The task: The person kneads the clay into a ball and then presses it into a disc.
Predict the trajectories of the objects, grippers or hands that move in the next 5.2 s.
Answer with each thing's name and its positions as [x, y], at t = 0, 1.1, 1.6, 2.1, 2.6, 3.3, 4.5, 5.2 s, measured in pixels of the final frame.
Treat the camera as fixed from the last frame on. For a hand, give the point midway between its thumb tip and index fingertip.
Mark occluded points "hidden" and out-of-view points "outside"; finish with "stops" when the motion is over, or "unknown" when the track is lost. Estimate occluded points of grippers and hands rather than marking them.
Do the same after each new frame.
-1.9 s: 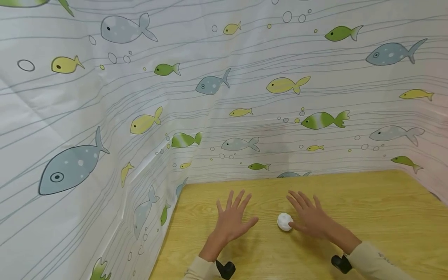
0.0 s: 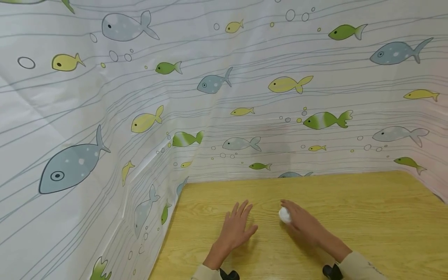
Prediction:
white clay lump: [286, 215] [290, 208] [286, 209] [280, 211] [279, 213] [278, 214] [279, 220] [277, 225]
left hand: [251, 216] [259, 210] [264, 202] [262, 196] [264, 195] unknown
right hand: [280, 214] [282, 207] [279, 207] [273, 208] [270, 210] [270, 210] [279, 199] [272, 206]

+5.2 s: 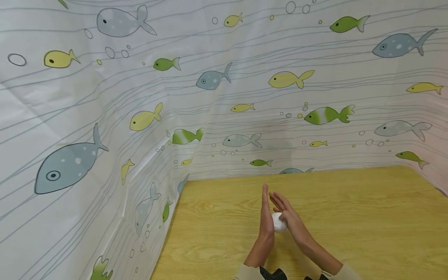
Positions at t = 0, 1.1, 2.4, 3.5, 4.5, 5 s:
left hand: [261, 190] [268, 194] [271, 192] [260, 193] [267, 203] [271, 204]
right hand: [274, 203] [278, 194] [283, 195] [275, 208] [275, 205] [280, 200]

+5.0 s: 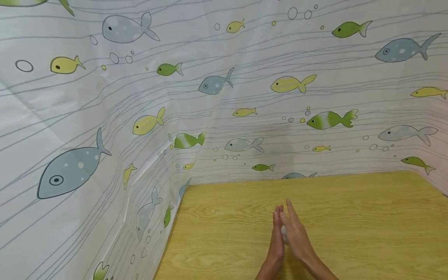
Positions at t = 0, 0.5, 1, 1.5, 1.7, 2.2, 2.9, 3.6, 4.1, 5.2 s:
white clay lump: [284, 233] [288, 233] [288, 233] [286, 235] [285, 236] [282, 237] [282, 239] [286, 239] [293, 239] [289, 240]
left hand: [273, 210] [278, 208] [275, 206] [271, 201] [270, 201] [266, 204] [266, 211] [274, 214] [282, 216] [272, 211]
right hand: [282, 205] [287, 204] [285, 208] [285, 213] [283, 216] [280, 218] [280, 215] [283, 211] [287, 208] [285, 217]

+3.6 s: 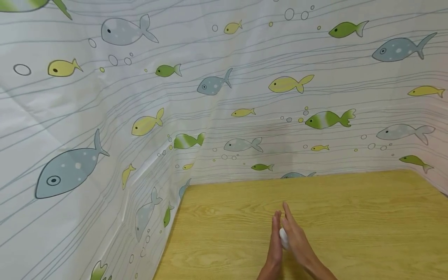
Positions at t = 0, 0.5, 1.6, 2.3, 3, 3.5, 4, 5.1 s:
left hand: [273, 214] [280, 215] [271, 210] [264, 202] [263, 201] [270, 207] [275, 209] [278, 207]

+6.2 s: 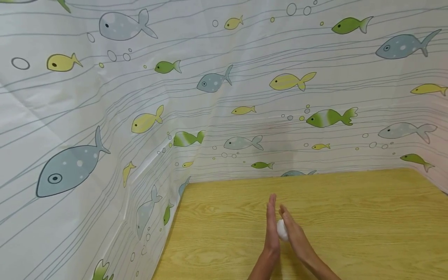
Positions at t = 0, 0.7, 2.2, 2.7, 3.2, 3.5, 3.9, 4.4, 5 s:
left hand: [267, 199] [263, 198] [273, 205] [274, 206] [271, 203] [268, 200] unknown
right hand: [280, 210] [278, 213] [281, 204] [282, 203] [284, 207] [280, 210] [277, 213] [275, 218] [275, 215]

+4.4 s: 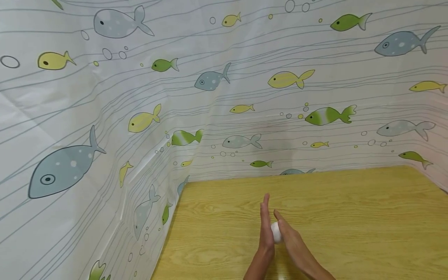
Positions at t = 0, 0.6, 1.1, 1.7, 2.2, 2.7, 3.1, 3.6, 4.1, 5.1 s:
white clay lump: [277, 232] [276, 231] [280, 231] [295, 226] [306, 225] [306, 225] [307, 226] hidden hidden hidden
left hand: [261, 200] [262, 204] [265, 205] [263, 211] [262, 215] [263, 218] stops
right hand: [274, 217] [274, 214] [278, 211] [285, 212] [295, 211] [295, 211] [297, 212] [297, 211] [299, 211] [293, 213]

